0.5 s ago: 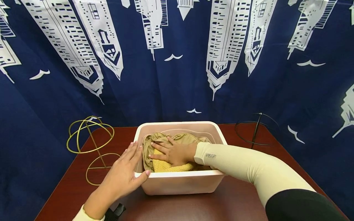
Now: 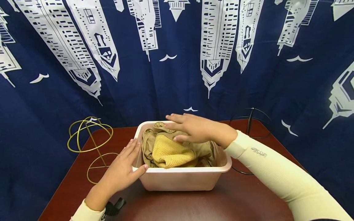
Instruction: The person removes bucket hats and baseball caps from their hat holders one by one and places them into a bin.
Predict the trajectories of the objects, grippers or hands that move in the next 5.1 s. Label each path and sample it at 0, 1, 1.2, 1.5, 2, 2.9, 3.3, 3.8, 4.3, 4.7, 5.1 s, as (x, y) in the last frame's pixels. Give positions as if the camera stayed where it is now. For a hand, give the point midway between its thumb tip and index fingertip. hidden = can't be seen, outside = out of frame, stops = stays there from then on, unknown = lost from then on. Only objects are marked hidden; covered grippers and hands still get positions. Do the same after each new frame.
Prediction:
pile of yellow knit and khaki hats: (176, 150) (176, 150) (176, 150) (176, 150) (182, 152) (181, 158) (180, 155) (178, 151) stops
left hand: (148, 154) (137, 150) (166, 146) (178, 146) (186, 156) (189, 166) (189, 159) (174, 137) (136, 141) (133, 139) (165, 138)
right hand: (174, 134) (232, 145) (222, 142) (217, 143) (217, 144) unknown

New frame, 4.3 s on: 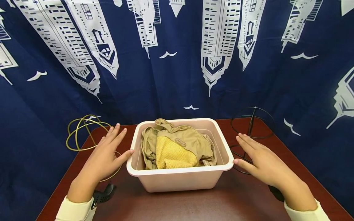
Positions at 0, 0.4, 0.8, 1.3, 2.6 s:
left hand: (134, 140) (132, 139) (164, 137) (175, 147) unknown
right hand: (238, 149) (236, 147) (224, 147) (222, 147) unknown

